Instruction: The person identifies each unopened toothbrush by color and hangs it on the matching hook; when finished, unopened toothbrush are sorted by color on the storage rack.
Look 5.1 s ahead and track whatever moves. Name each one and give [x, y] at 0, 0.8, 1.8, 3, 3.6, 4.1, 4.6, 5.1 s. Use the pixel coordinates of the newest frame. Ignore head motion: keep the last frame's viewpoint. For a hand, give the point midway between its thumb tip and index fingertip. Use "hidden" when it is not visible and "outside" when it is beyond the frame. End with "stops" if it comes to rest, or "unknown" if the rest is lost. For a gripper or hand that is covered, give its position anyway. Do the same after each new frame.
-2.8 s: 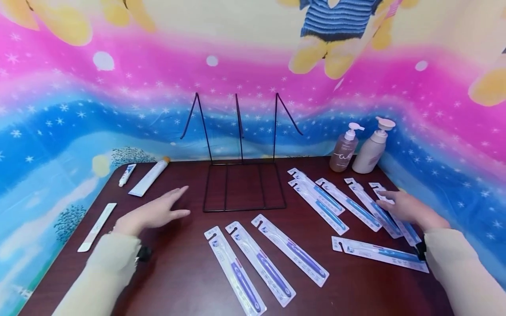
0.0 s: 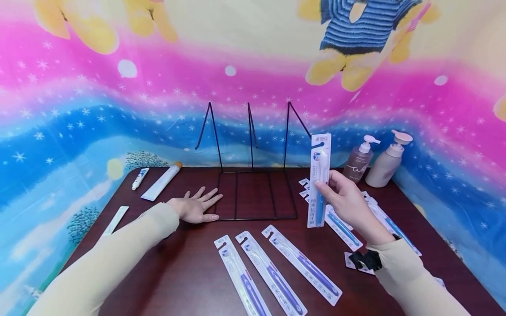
packaged blue toothbrush: [319, 181] [298, 146] [291, 137] stops
packaged blue toothbrush: [389, 223] [389, 223] [389, 223] hidden [393, 183] [335, 180] [310, 164] [298, 147]
right hand: [311, 180] [291, 146] [333, 183] unknown

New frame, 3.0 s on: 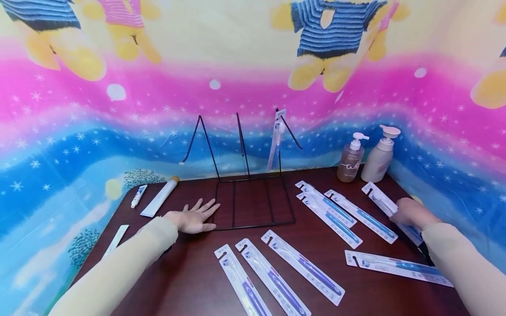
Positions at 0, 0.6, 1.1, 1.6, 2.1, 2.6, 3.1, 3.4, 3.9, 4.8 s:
packaged blue toothbrush: hidden [352, 177] [306, 179] [291, 166] [282, 150] stops

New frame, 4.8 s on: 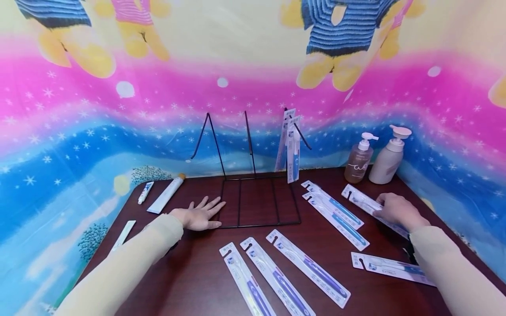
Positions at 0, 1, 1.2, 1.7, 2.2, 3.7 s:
packaged blue toothbrush: [377, 211] [326, 188] [317, 184] [310, 182] [301, 166] [291, 153]
right hand: [369, 209] [317, 186] [307, 182] [301, 179] [294, 162] [293, 162]

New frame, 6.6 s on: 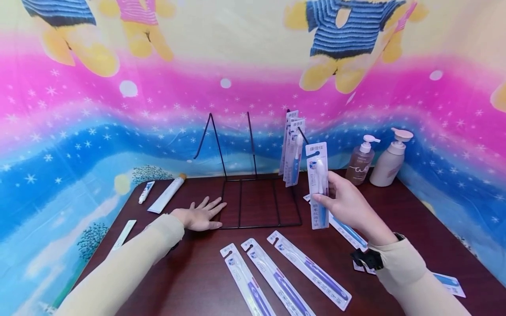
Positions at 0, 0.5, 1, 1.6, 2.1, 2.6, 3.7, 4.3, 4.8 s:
packaged blue toothbrush: [319, 186] [313, 179] [299, 163] [296, 159] stops
packaged blue toothbrush: [339, 226] [339, 226] [339, 226] [339, 226] [339, 226] [336, 220] [339, 187] [321, 185] [314, 181]
right hand: [309, 184] [304, 177] [292, 161] [296, 168] [313, 194] [323, 211] [329, 179] [311, 177] [304, 172]

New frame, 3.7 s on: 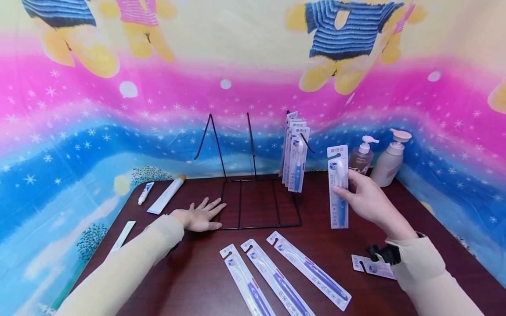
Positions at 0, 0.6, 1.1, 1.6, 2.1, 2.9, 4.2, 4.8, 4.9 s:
packaged blue toothbrush: [338, 187] [322, 185] [313, 181] [303, 169] [300, 164] stops
packaged blue toothbrush: [379, 269] [379, 269] [379, 269] [379, 269] [379, 269] [379, 269] [403, 270] [370, 220] [359, 210]
right hand: [328, 180] [311, 177] [304, 172] [295, 162] [293, 161] [346, 229] [374, 265] [353, 211] [345, 201]

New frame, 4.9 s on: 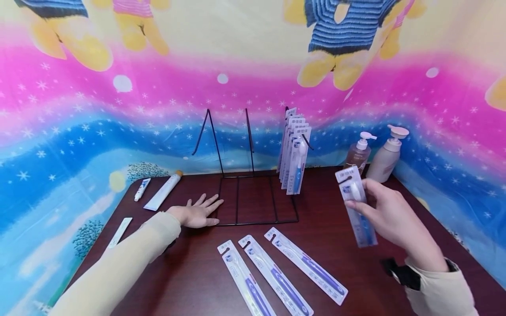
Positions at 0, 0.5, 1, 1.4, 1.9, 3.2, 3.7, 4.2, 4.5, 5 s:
packaged blue toothbrush: [357, 207] [328, 186] [316, 180] [307, 167] [300, 169] stops
packaged purple toothbrush: [307, 265] [307, 265] [307, 265] [307, 265] [307, 265] [305, 266] [314, 261] [318, 257] [308, 232] [272, 195]
right hand: [344, 198] [316, 173] [305, 166] [296, 157] [294, 161] [289, 256] [305, 254] [311, 255] [302, 232] [263, 192]

